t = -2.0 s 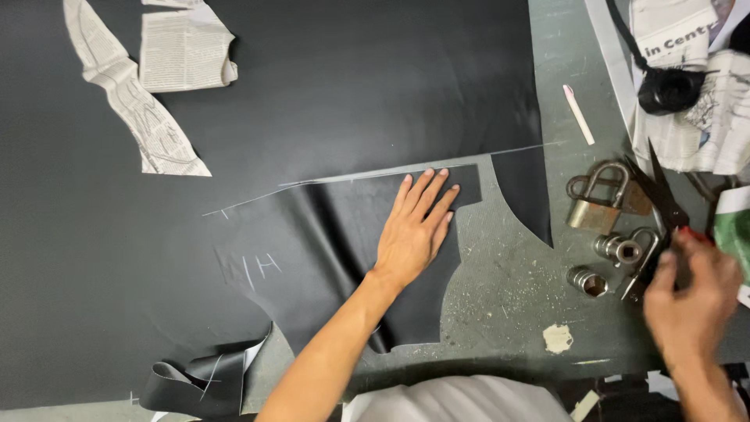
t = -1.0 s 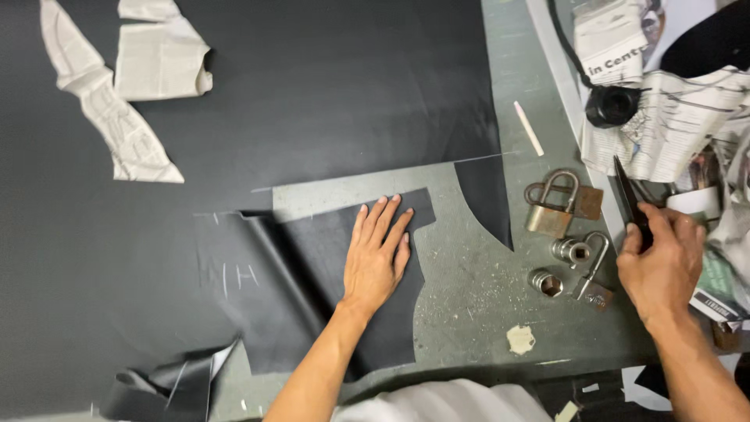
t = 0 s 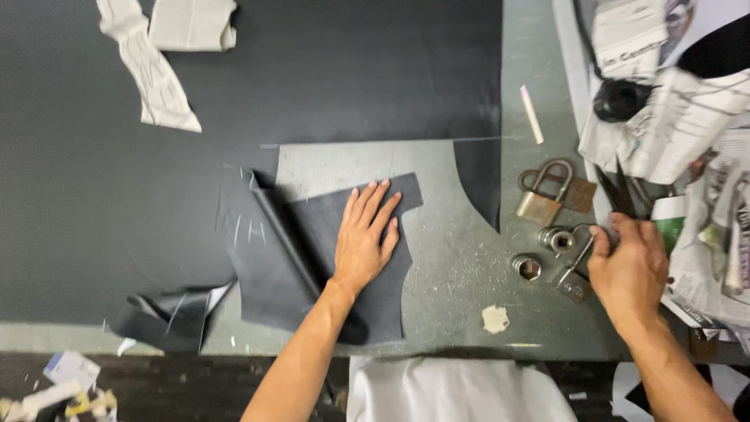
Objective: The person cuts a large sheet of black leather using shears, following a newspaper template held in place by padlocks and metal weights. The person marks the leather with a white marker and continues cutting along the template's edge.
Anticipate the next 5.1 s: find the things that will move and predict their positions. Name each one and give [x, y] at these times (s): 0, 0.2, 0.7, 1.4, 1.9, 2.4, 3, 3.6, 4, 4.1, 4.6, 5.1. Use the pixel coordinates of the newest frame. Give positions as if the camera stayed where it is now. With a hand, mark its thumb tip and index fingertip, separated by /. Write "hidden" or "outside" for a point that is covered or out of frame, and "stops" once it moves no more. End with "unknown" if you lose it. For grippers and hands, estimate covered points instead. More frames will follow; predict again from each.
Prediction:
cut black leather panel with white backing: [322, 260] [313, 261] [299, 272] [297, 263] [304, 254] stops
long metal ruler: [581, 105] [581, 105] [591, 144] [602, 130] [406, 184] [408, 197] [407, 200] [400, 184] [404, 186] [403, 186] [405, 194] [403, 194]
white marker pencil: [532, 115] [532, 115] [532, 115] [532, 115] [532, 115] [532, 115] [532, 115] [525, 106] [530, 109] [499, 128] [429, 193] [427, 196]
left hand: [394, 221]/[398, 194] [391, 228]/[396, 201] [374, 244]/[378, 219] [380, 230]/[383, 203] [386, 201]/[383, 174] [411, 224]/[403, 184] stops
right hand: [595, 232]/[616, 226] [607, 233]/[623, 230] [608, 242]/[628, 233] [611, 265]/[611, 268] [474, 395]/[472, 410] [464, 405]/[464, 413] [503, 391]/[504, 390] [526, 123]/[544, 100] [528, 123]/[531, 114] [500, 146]/[502, 134] [443, 204]/[428, 187] [447, 206]/[423, 187]

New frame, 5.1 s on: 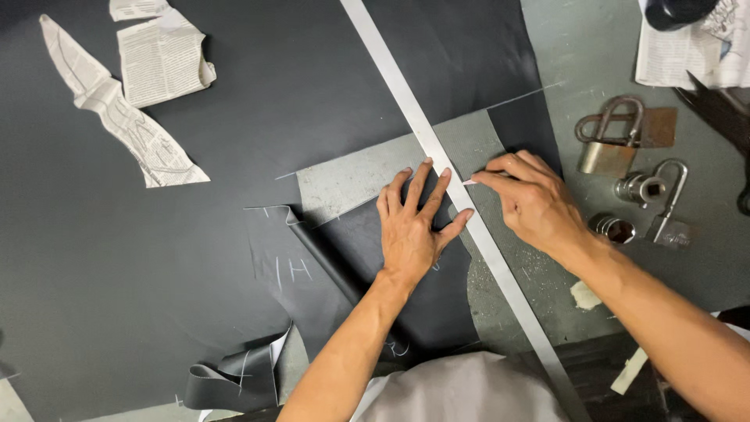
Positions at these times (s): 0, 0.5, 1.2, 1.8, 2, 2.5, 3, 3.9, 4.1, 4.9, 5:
shears with red and black handles: [724, 117] [724, 117] [724, 117] [724, 117] [724, 117] [724, 117] [747, 132] [552, 304] [521, 302] [507, 280] [507, 281]
long metal ruler: [455, 188] [455, 188] [442, 170] [494, 145] [558, 144] [558, 196] stops
white marker pencil: [478, 181] [471, 167] [519, 302] [578, 362] [601, 346] [654, 219] [680, 150] stops
left hand: [469, 214]/[448, 171] [468, 213]/[446, 170] [469, 213]/[448, 171] [467, 216]/[445, 166] [465, 215]/[444, 171] [462, 243]/[451, 203] [572, 283]/[554, 208] [456, 231]/[448, 203] [462, 230]/[451, 198] stops
right hand: [504, 185]/[472, 171] [494, 173]/[468, 158] [506, 319]/[504, 299] [551, 355]/[568, 344] [568, 339]/[591, 327] [641, 225]/[637, 216] outside [559, 363]/[554, 334] [517, 356]/[517, 335] [489, 334]/[500, 315] [489, 334]/[500, 314]

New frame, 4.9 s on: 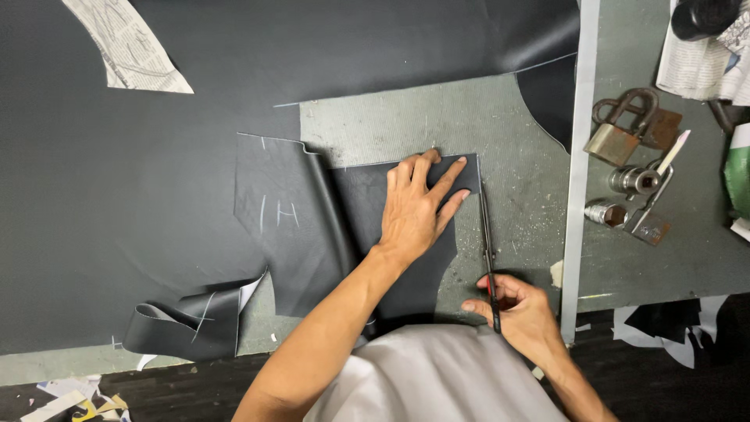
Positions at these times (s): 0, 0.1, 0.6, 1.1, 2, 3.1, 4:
shears with red and black handles: [489, 258] [489, 259] [489, 258] [489, 256] [487, 247] [487, 244] [487, 233]
right hand: [467, 306]/[478, 290] [467, 306]/[478, 289] [467, 305]/[479, 290] [466, 304]/[479, 291] [462, 295]/[476, 283] [461, 290]/[476, 279] [460, 276]/[476, 267]

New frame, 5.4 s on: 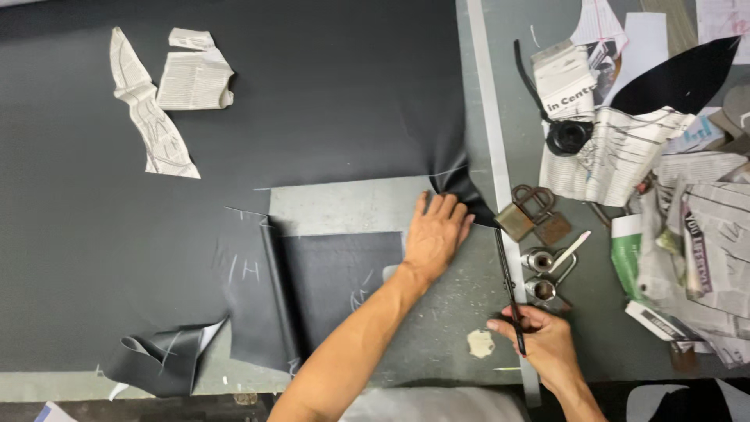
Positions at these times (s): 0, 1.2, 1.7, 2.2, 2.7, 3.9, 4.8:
shears with red and black handles: [510, 288] [498, 292] [418, 264] stops
cut black leather panel with white backing: [314, 293] [298, 284] [260, 196] [342, 121] [338, 112] stops
left hand: [473, 218]/[462, 213] [346, 307]/[356, 286] [103, 233]/[33, 204] [258, 201]/[245, 185] [258, 180]/[246, 159] [247, 180]/[240, 165] [242, 180]/[239, 166]
right hand: [493, 326]/[503, 316] [478, 343]/[503, 279] [337, 193]/[333, 158] [376, 178]/[375, 184] [379, 192]/[381, 160] [390, 187]/[393, 166] [405, 188]/[406, 167]

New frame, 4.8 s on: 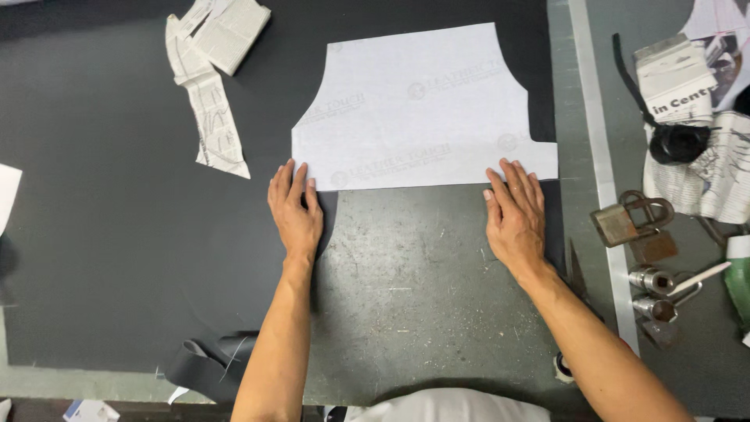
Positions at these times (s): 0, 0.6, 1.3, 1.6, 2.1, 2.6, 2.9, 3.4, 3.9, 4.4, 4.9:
brass padlock: [616, 224] [616, 224] [616, 224] [616, 224] [616, 224] [616, 224] [615, 218] [614, 216] [467, 129] [473, 130] [473, 130]
metal socket weight: [652, 279] [652, 279] [652, 279] [652, 279] [652, 279] [652, 279] [652, 279] [652, 279] [652, 279] [652, 279] [710, 307]
metal socket weight: [655, 308] [655, 308] [655, 308] [655, 308] [655, 308] [655, 308] [655, 308] [655, 308] [655, 308] [656, 311] [706, 340]
left hand: [309, 182]/[305, 167] [300, 191]/[304, 169] [301, 189]/[304, 168] [302, 187]/[304, 168] [310, 182]/[304, 168] [310, 182]/[305, 167] [300, 183]/[296, 164] [312, 182]/[304, 168] [313, 184]/[302, 170] [500, 235]/[513, 215] [636, 279]/[661, 247]
right hand: [489, 195]/[490, 172] [489, 193]/[490, 171] [486, 198]/[487, 179] [486, 198]/[488, 179] [486, 199]/[487, 180] [491, 196]/[492, 176] [590, 213]/[612, 189] [589, 219]/[616, 199] [465, 146]/[463, 119] [647, 298]/[680, 273] [726, 323]/[742, 304]

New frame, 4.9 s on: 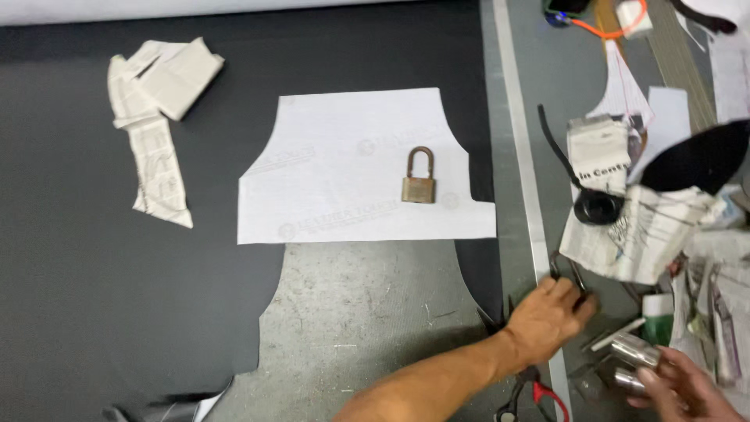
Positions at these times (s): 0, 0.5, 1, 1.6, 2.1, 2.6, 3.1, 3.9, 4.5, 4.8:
shears with red and black handles: [527, 381] [527, 381] [524, 365] [522, 353] [536, 375] [599, 256] [570, 229] [552, 233] [536, 228] [530, 221]
rusty brown padlock: [577, 293] [364, 211] [291, 183] stops
metal socket weight: [634, 349] [403, 130] [330, 117] stops
metal socket weight: [632, 381] [421, 128] [364, 97] [375, 99] [375, 99] [375, 99] hidden hidden hidden hidden
left hand: [568, 328]/[589, 298] [369, 232]/[355, 214] [298, 197]/[282, 175] [395, 304]/[400, 281] [469, 320]/[474, 293] [483, 264]/[464, 227] [481, 264]/[468, 227] [482, 266]/[458, 224] stops
right hand: [647, 366]/[660, 347] [417, 141]/[408, 115] [349, 112]/[336, 75] [521, 397]/[535, 365] outside/[551, 381] [639, 315]/[617, 288] [647, 276]/[613, 259] [620, 282]/[593, 261] [596, 277]/[577, 261] [583, 274]/[567, 258]

